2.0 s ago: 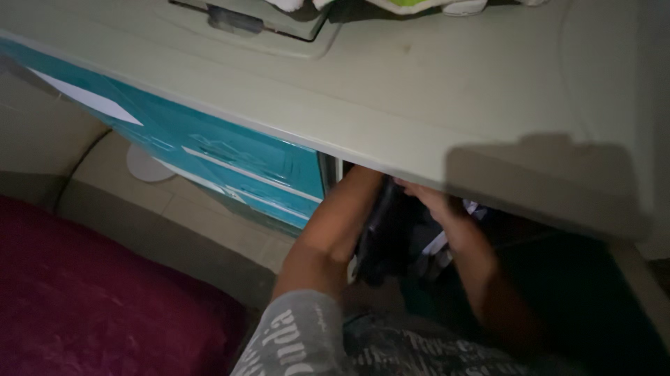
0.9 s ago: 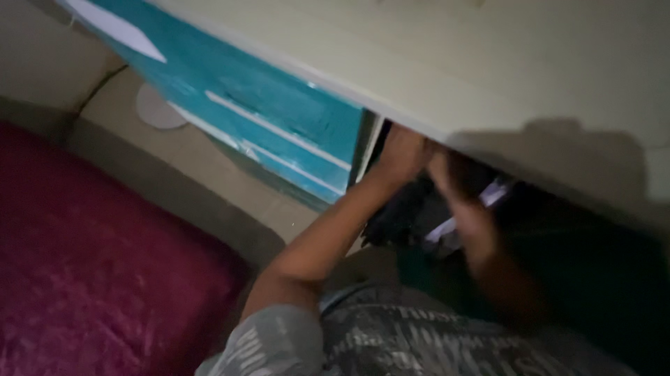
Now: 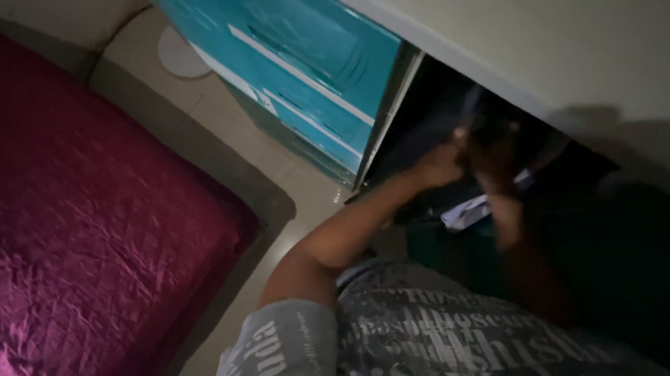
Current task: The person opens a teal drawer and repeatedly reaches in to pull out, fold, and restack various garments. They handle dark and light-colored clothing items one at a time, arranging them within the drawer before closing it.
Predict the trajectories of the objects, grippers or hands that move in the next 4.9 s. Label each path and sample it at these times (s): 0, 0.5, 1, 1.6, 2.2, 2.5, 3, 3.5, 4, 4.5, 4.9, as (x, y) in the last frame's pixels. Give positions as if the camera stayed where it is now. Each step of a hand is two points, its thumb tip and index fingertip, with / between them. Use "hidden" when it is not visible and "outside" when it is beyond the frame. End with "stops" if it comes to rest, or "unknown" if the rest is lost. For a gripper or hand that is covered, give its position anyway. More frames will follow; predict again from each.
black leather jacket: (414, 141) (388, 138) (399, 136) (401, 131) (399, 138) (418, 137) (390, 137) (390, 137) (390, 137) (440, 105) (454, 103)
dark gray garment: (461, 188) (419, 168) hidden hidden hidden hidden hidden (475, 144) (465, 138) (456, 146) (456, 146)
lavender shirt: (468, 211) (468, 211) (468, 211) (468, 211) (473, 197) (476, 190) (480, 177) (488, 170) (476, 195) (482, 165) (476, 166)
left hand: (468, 164)/(467, 153) (388, 182)/(382, 147) (351, 203)/(334, 177) (356, 206)/(341, 186) (342, 228)/(331, 205) (353, 227)/(346, 206) (422, 145)/(424, 110) (454, 103)/(475, 80) (501, 169)/(508, 121) (422, 142)/(425, 137) (367, 214)/(372, 206)
right hand: (463, 131)/(478, 118) (428, 126)/(474, 100) (363, 183)/(355, 174) (379, 171)/(375, 161) (358, 187)/(355, 177) (382, 175)/(385, 166) (406, 177)/(410, 165) (534, 116)/(548, 123) (524, 103)/(529, 106) (485, 171)/(488, 171) (444, 221)/(442, 225)

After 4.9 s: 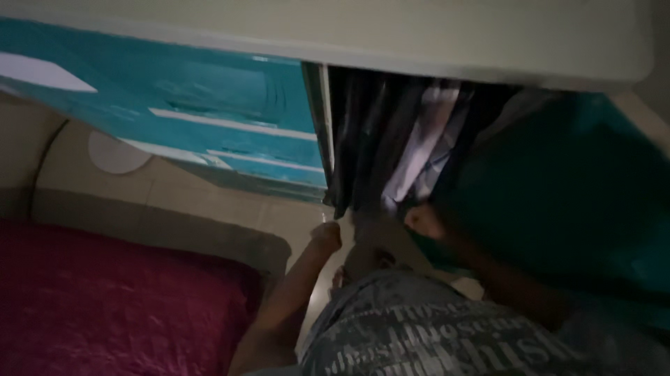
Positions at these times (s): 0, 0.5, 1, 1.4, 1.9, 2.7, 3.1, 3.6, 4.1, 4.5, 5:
black leather jacket: (345, 136) (345, 136) (345, 136) (345, 136) (344, 101) (351, 145) (347, 158) (353, 156) (361, 149) (368, 143) (361, 150)
dark gray garment: (389, 141) (394, 166) (368, 152) (377, 157) (388, 180) (404, 141) stops
lavender shirt: (419, 146) (421, 145) (398, 141) (406, 145) (432, 145) stops
pale pink shirt: (438, 131) (434, 140) (416, 152) (419, 155) (440, 122) stops
left hand: (342, 232)/(344, 222) (406, 110)/(413, 83) (370, 114)/(382, 84) (372, 133)/(380, 82) (364, 143)/(358, 115) (375, 191)/(369, 187) (348, 216)/(344, 209) (354, 223)/(356, 208) (394, 165)/(386, 157) (400, 171)/(389, 159) (401, 147)/(397, 136)
right hand: (413, 207)/(414, 211) (451, 100)/(462, 90) (432, 95)/(438, 86) (416, 116)/(432, 91) (381, 131)/(385, 105) (367, 144)/(375, 125) (375, 148)/(367, 110) (359, 201)/(366, 202) (398, 171)/(400, 173) (410, 172)/(412, 173) (407, 178)/(409, 178)

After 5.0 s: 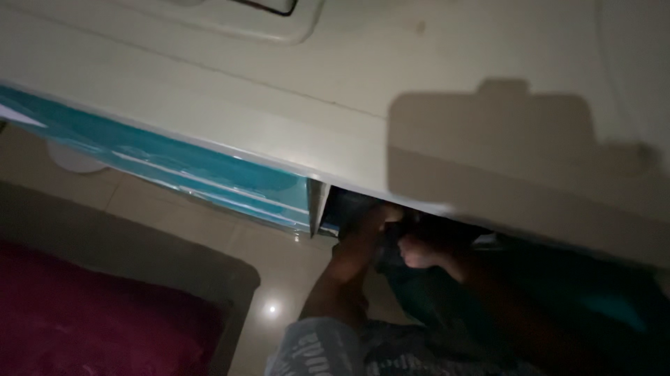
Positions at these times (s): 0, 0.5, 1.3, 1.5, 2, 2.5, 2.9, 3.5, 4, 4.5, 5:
black leather jacket: (356, 214) (371, 223) (347, 201) (345, 206) (334, 195) (344, 198) (341, 213) (341, 213) (341, 213) (341, 213) (346, 216)
black garment: hidden hidden (389, 225) (389, 225) (362, 230) (379, 197) (370, 223) (364, 235) (388, 242) (398, 205) (383, 201)
left hand: (400, 204)/(396, 189) (366, 177)/(363, 167) (310, 247)/(316, 230) (343, 263)/(334, 248) (323, 236)/(314, 243) (361, 264)/(355, 227) (356, 273)/(353, 257) (339, 302)/(340, 294) (355, 264)/(359, 255) (383, 230)/(380, 226) (354, 256)/(314, 235)
right hand: (403, 246)/(405, 245) (382, 261)/(385, 259) (306, 236)/(303, 232) (307, 260)/(296, 253) (360, 235)/(379, 205) (359, 227)/(366, 222) (349, 263)/(352, 239) (331, 291)/(342, 284) (391, 288)/(410, 272) (390, 231)/(399, 220) (370, 198)/(374, 189)

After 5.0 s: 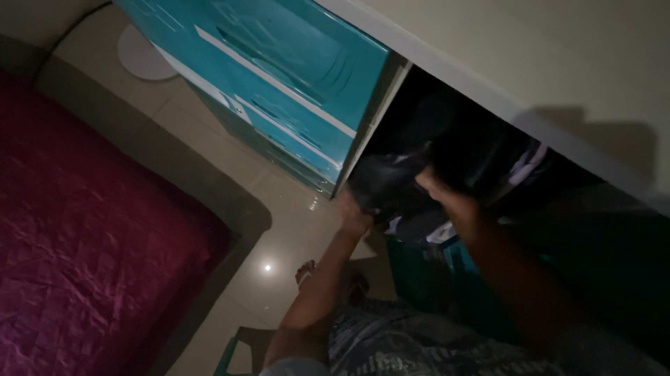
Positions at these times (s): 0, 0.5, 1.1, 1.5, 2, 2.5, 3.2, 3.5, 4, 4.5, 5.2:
black leather jacket: (382, 172) (399, 152) (397, 142) (395, 138) (400, 139) (396, 139) (387, 150) stops
black garment: (419, 172) (433, 161) (423, 151) stops
dark gray garment: (448, 187) (448, 187) (448, 187) (448, 187) (448, 187) (429, 190) (441, 196) (440, 189) (433, 190) (412, 172) (445, 182)
lavender shirt: (518, 172) (487, 194) (484, 194) (484, 194) (484, 194) (484, 194) (484, 194) (484, 194) (484, 194) (455, 210) (465, 228)
pale pink shirt: (509, 175) (509, 175) (509, 175) (509, 175) (509, 175) (509, 175) (509, 175) (509, 175) (509, 175) (489, 193) (526, 174)
left hand: (376, 214)/(345, 182) (424, 201)/(378, 150) (399, 183)/(383, 148) (390, 174)/(383, 156) (387, 170)/(387, 157) (392, 174)/(378, 162) (433, 206)/(417, 175) (427, 205)/(427, 186) (408, 211)/(395, 200) (362, 170)/(359, 165) (434, 189)/(442, 186)
right hand: (408, 165)/(413, 160) (474, 193)/(486, 174) (413, 141)/(436, 125) (427, 162)/(431, 145) (464, 167)/(476, 153) (441, 193)/(460, 192) (442, 201)/(448, 207) (444, 203)/(449, 193) (430, 173)/(449, 173) (456, 176)/(463, 171) (456, 195)/(460, 186)

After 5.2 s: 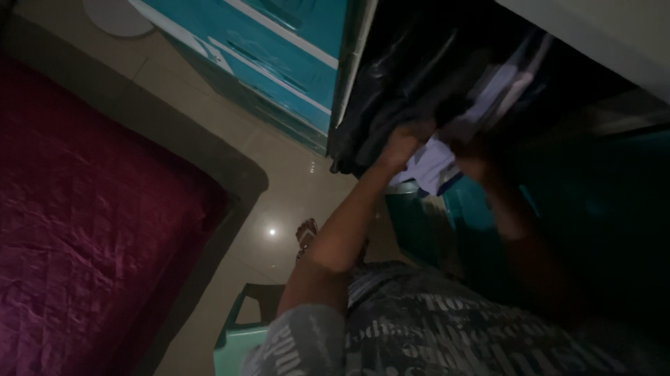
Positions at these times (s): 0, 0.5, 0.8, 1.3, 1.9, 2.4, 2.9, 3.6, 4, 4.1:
lavender shirt: (445, 146) (450, 143) (423, 160) (366, 197) (459, 205) (459, 144) (483, 98) (529, 73) (525, 75) (520, 83)
left hand: (422, 135)/(430, 132) (408, 163)/(405, 158) (360, 215)/(353, 212) (309, 204)/(311, 203) (396, 216)/(394, 213) (401, 145)/(396, 145) (427, 117)/(421, 122) (469, 92)/(460, 95) (452, 96)/(441, 97) (449, 103)/(439, 104)
right hand: (445, 141)/(449, 132) (443, 156)/(450, 156) (413, 163)/(411, 149) (402, 144)/(399, 138) (470, 181)/(476, 184) (450, 179)/(455, 174) (465, 113)/(464, 96) (499, 145)/(505, 150) (497, 136)/(500, 142) (496, 137)/(495, 141)

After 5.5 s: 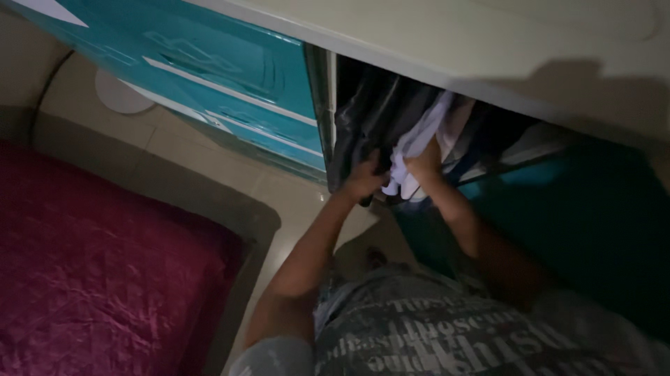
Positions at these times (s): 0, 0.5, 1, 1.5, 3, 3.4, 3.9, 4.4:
dark gray garment: (403, 120) (397, 101) hidden hidden (406, 99) hidden hidden hidden
lavender shirt: (417, 141) (407, 127) (425, 118) (413, 131) (410, 120) (393, 104) (383, 102) (394, 122)
pale pink shirt: (445, 136) (433, 137) (443, 131) (433, 122) (432, 126) (400, 146) (387, 136) (412, 113)
gray plaid shirt: (455, 151) (455, 151) (455, 151) (455, 151) (444, 154) (435, 134) (428, 147) (412, 153)
left hand: (389, 177)/(381, 149) (394, 124)/(390, 114) (392, 119)/(393, 118) (389, 129)/(388, 122) (421, 159)/(417, 136) (407, 137)/(405, 118) (382, 138)/(382, 111) (407, 155)/(411, 132)
right hand: (396, 148)/(428, 117) (383, 145)/(384, 139) (393, 177)/(398, 176) (366, 171)/(368, 169) (386, 167)/(385, 165) (418, 167)/(417, 168) (446, 152)/(446, 160) (423, 156)/(424, 159)

